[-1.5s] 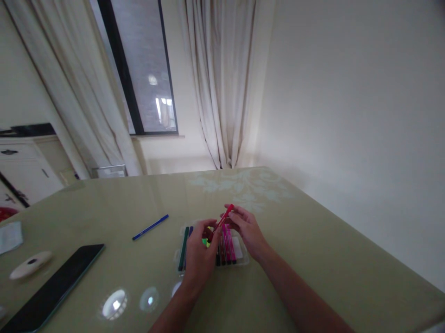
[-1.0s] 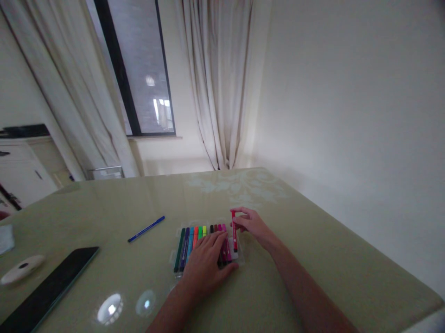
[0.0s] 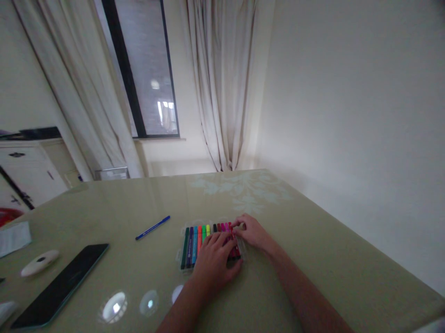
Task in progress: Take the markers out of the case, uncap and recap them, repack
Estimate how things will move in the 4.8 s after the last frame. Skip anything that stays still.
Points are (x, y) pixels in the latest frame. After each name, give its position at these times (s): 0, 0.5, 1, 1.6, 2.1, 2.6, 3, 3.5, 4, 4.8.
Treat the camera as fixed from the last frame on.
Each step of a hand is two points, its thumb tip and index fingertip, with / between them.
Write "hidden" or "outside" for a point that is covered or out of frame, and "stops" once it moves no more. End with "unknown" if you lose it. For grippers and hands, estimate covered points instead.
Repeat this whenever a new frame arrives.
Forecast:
clear plastic marker case: (213, 247) (212, 245) (212, 245) (212, 245) (212, 246) (207, 230) (213, 233) stops
royal blue marker: (153, 228) (158, 227) (224, 223) (237, 238) (238, 239) hidden hidden hidden hidden hidden
left hand: (239, 262)/(240, 244) (153, 228)/(150, 230) (224, 236)/(227, 231) (237, 259)/(243, 246) (184, 231)/(176, 238) (211, 233)/(204, 221) (215, 241)/(214, 226) (218, 242)/(218, 225) (216, 239)/(216, 225) (216, 238)/(215, 225)
right hand: (234, 232)/(231, 229) (232, 227)/(229, 223) (227, 215)/(227, 220) (237, 232)/(236, 227) (233, 227)/(237, 227) (208, 237)/(209, 238) (216, 240)/(202, 234) (217, 239)/(202, 235) (216, 239)/(203, 231) (229, 225)/(217, 217)

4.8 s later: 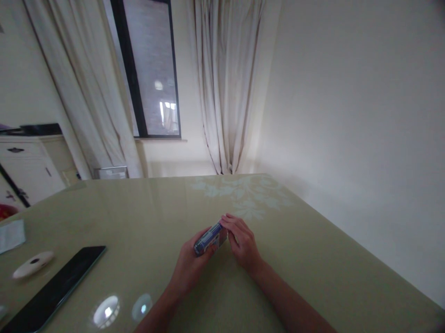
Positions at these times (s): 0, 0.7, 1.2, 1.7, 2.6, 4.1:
clear plastic marker case: (211, 239) (219, 242) (222, 246) (248, 223) (274, 211) (279, 210)
left hand: (217, 243)/(216, 229) (220, 259)/(221, 231) (222, 270)/(219, 232) (214, 247)/(211, 253) (212, 243)/(203, 258) (208, 254)/(215, 241)
right hand: (230, 230)/(218, 222) (234, 219)/(230, 215) (218, 236)/(221, 232) (240, 227)/(240, 218) (269, 212)/(263, 203) (209, 242)/(214, 246)

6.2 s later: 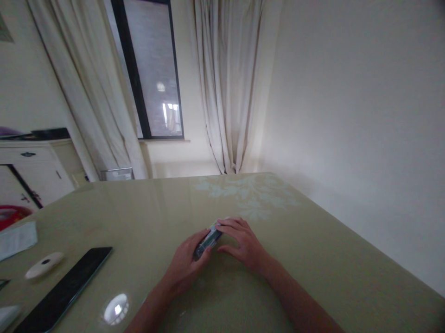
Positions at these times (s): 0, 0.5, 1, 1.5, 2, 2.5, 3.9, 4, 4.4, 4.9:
clear plastic marker case: (210, 241) (214, 246) (213, 239) (213, 242) (224, 247) (246, 249) stops
red marker: hidden hidden hidden hidden (244, 247) (269, 248) stops
royal blue marker: hidden hidden hidden hidden (249, 246) (274, 248) stops
dark green and navy marker pair: hidden hidden hidden hidden (203, 238) (220, 244) (228, 243) (223, 246) (180, 239) (174, 249)
light blue and orange marker pair: hidden hidden hidden hidden (207, 244) (230, 258) stops
light green and yellow marker pair: hidden hidden hidden hidden (216, 246) (242, 262) stops
magenta marker: hidden hidden hidden hidden (235, 248) hidden hidden (260, 253) stops
pink marker: hidden hidden hidden hidden (240, 247) (264, 246) stops
left hand: (212, 247)/(213, 231) (222, 255)/(221, 235) (212, 238)/(215, 234) (210, 235)/(214, 234) (202, 230)/(203, 229) (231, 276)/(231, 253) (230, 267)/(225, 234) (223, 254)/(224, 235) (177, 243)/(181, 234) (235, 279)/(230, 255)
right hand: (217, 249)/(215, 227) (219, 247)/(215, 236) (232, 230)/(228, 221) (231, 222)/(226, 221) (248, 220)/(242, 216) (230, 229)/(221, 227) (228, 219)/(230, 231) (222, 224)/(224, 236) (230, 226)/(229, 233) (228, 225)/(228, 235)

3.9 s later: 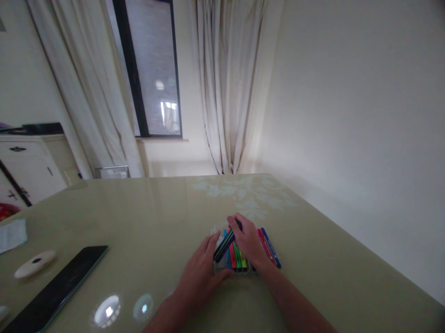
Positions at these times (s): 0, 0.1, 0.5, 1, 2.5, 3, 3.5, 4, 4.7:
dark green and navy marker pair: (227, 241) (222, 245) (178, 238) (172, 247) stops
light green and yellow marker pair: (241, 258) (241, 258) (241, 258) (241, 258) (241, 258) (242, 241) (194, 230) (187, 237) (173, 245)
left hand: (227, 266)/(222, 233) (220, 254)/(221, 235) (174, 242)/(178, 234) (232, 278)/(227, 254) (218, 260)/(218, 236) (231, 275)/(227, 240) (185, 243)/(196, 225) (184, 242)/(180, 228) (233, 278)/(232, 248)
right hand: (226, 218)/(228, 231) (220, 224)/(222, 235) (228, 225)/(226, 233) (225, 225)/(225, 234) (230, 226)/(230, 232) (242, 211)/(242, 222) (246, 212)/(243, 222) (239, 223)/(240, 229) (237, 221)/(241, 228)

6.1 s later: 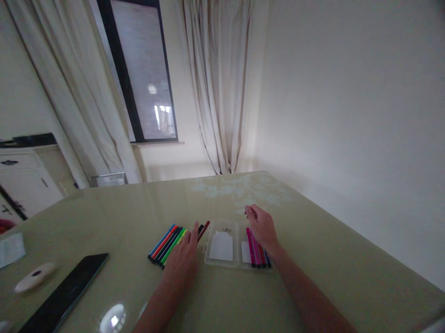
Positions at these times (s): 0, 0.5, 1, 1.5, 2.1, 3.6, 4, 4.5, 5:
clear plastic marker case: (239, 247) (239, 247) (237, 246) (242, 246) (238, 241) (242, 243) (251, 248) (252, 252) (254, 253)
red marker: (263, 255) (263, 255) (263, 255) (263, 255) (263, 255) (263, 255) (268, 241) (239, 221) (231, 227)
royal blue marker: (268, 258) (268, 258) (268, 258) (268, 258) (268, 258) (268, 258) (275, 243) (253, 238) (237, 245)
black and brown marker pair: (201, 232) (187, 234) (180, 248) stops
magenta marker: (251, 248) (251, 248) (251, 248) (255, 244) (229, 242) (186, 250) stops
pink marker: (257, 252) (257, 252) (257, 252) (260, 246) (233, 252) (203, 239) stops
left hand: (187, 248)/(199, 223) (187, 241)/(191, 233) (222, 267)/(221, 249) (223, 258)/(223, 241) (219, 252)/(221, 232) (218, 257)/(219, 254) (231, 273)/(229, 268) (235, 279)/(231, 271) (226, 258)/(221, 242)
right hand: (246, 207)/(244, 216) (243, 219)/(246, 227) (240, 221)/(246, 229) (245, 208)/(257, 221) (232, 213)/(238, 228) (251, 217)/(257, 226) (252, 210)/(264, 221) (251, 200)/(259, 216) (244, 207)/(246, 224)

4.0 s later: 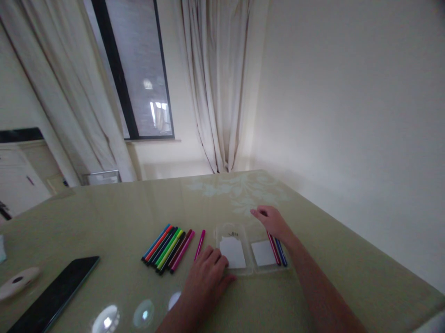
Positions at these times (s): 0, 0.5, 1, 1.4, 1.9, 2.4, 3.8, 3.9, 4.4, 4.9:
clear plastic marker case: (249, 249) (251, 253) (253, 255) (253, 255) (253, 255) (253, 255) (251, 253) (251, 253) (247, 258) (246, 261)
red marker: (273, 248) (246, 230) (230, 233) (231, 232) (230, 237) (231, 239) hidden hidden hidden hidden
royal blue marker: (280, 250) (263, 251) (238, 255) (233, 245) (228, 243) (226, 248) hidden hidden hidden hidden
dark green and navy marker pair: (162, 247) (162, 247) (162, 247) (162, 247) (162, 247) (162, 247) (162, 247) (157, 247) (152, 245) (152, 244)
light blue and orange marker pair: (157, 243) (157, 243) (157, 243) (157, 243) (157, 243) (157, 243) (157, 243) (152, 243) (146, 242) (147, 241)
light green and yellow marker pair: (168, 249) (168, 249) (168, 249) (168, 249) (168, 249) (168, 249) (168, 249) (164, 246) (159, 245) (159, 246)
pink marker: (200, 245) (200, 245) (200, 245) (200, 245) (200, 245) (200, 245) (197, 240) (194, 238) (187, 236) (198, 237)
left hand: (229, 275)/(227, 269) (233, 280)/(229, 273) (224, 259)/(218, 243) (223, 250)/(217, 233) (219, 249)/(222, 240) (219, 252)/(224, 243) (193, 247)/(197, 233) (189, 246)/(192, 231) (182, 244)/(185, 231) (197, 238)/(195, 242)
right hand: (250, 210)/(262, 221) (250, 200)/(258, 216) (243, 207)/(244, 225) (244, 208)/(245, 224) (239, 209)/(241, 226) (231, 213)/(236, 230) (239, 225)/(238, 225) (238, 228)/(236, 226) (232, 234)/(229, 230) (226, 229)/(225, 228)

